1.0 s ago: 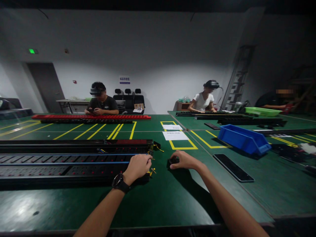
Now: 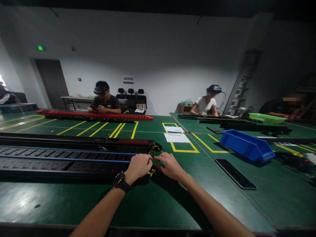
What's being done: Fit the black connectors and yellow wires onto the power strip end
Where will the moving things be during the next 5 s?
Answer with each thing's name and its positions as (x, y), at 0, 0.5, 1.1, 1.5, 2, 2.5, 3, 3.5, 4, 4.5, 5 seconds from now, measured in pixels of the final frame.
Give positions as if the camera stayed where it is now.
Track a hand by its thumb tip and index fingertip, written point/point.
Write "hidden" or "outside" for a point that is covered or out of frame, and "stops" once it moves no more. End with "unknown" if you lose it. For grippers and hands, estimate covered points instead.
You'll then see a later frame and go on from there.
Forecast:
right hand: (157, 165)/(155, 158) (157, 168)/(151, 160) (157, 167)/(149, 161) (157, 166)/(148, 160) (156, 160)/(154, 157) (172, 150)/(171, 151) (164, 161)/(163, 160) (156, 173)/(152, 172) (154, 172)/(149, 172) (159, 173)/(150, 171) (153, 165)/(152, 171)

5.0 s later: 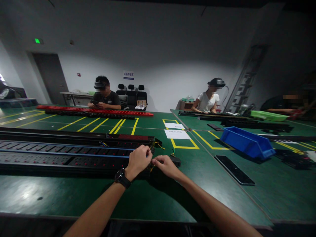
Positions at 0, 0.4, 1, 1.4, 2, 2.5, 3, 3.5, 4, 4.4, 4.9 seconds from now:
small black plastic connector: hidden hidden hidden hidden hidden (151, 149) (151, 149) (151, 149) (151, 149) (152, 148) (168, 143)
left hand: (149, 152)/(149, 154) (149, 152)/(148, 155) (150, 152)/(149, 155) (153, 159)/(151, 163) (152, 168)/(153, 166) (152, 167)/(156, 165) (151, 168)/(154, 168) stops
right hand: (152, 161)/(152, 167) (154, 161)/(154, 167) (155, 161)/(150, 161) (157, 163)/(153, 166) (173, 146)/(169, 145) (184, 151)/(182, 152) (161, 141)/(162, 140) (162, 144)/(162, 146) (166, 144)/(167, 145) (153, 144)/(154, 146) (177, 145)/(176, 144)

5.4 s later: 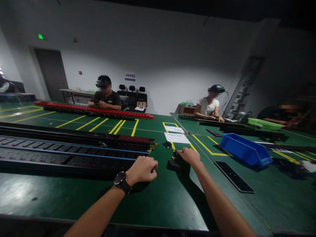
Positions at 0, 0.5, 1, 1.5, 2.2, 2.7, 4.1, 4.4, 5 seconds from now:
black connector module with yellow wire: (177, 155) (177, 155) (177, 155) (177, 155) (177, 155) (180, 154) (183, 154) (185, 154) (178, 157)
left hand: (152, 171)/(154, 171) (153, 173)/(153, 171) (153, 174)/(153, 172) (154, 172)/(154, 171) (151, 156)/(147, 159) (150, 157)/(146, 162) stops
right hand: (179, 150)/(183, 153) (150, 148)/(151, 148) (146, 148)/(149, 149) (161, 140)/(162, 143) (187, 152)/(191, 158) (188, 154)/(184, 153) (192, 149)/(190, 150) (187, 144)/(186, 148) (172, 145)/(173, 152)

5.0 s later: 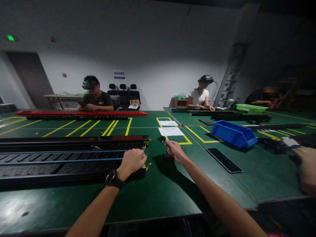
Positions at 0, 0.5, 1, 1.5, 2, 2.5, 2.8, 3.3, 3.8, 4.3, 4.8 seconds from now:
right hand: (165, 139)/(166, 146) (163, 141)/(165, 147) (164, 140)/(165, 147) (165, 139)/(165, 146) (168, 139)/(170, 145) (165, 155)/(172, 156) (166, 155)/(173, 156) (166, 155)/(172, 156) (168, 155)/(171, 156) (172, 156)/(172, 156) (175, 157)/(174, 155)

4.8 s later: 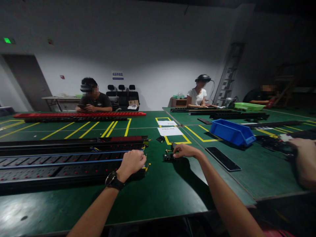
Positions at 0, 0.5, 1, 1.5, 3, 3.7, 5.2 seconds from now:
black connector module with yellow wire: (168, 157) (168, 156) (165, 156) (161, 156) (161, 154) (159, 153) (161, 147)
right hand: (174, 156)/(174, 155) (173, 156)/(173, 154) (169, 156)/(170, 154) (164, 157)/(164, 153) (158, 159)/(158, 150) (159, 156)/(156, 149) (162, 147)/(159, 146)

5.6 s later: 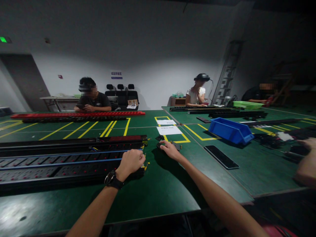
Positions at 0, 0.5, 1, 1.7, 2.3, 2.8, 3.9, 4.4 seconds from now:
right hand: (161, 146)/(159, 143) (160, 147)/(158, 149) (165, 145)/(163, 146) (169, 149)/(165, 148) (170, 145)/(167, 145) (169, 147)/(167, 146) (178, 137)/(176, 135) (156, 150)/(150, 150)

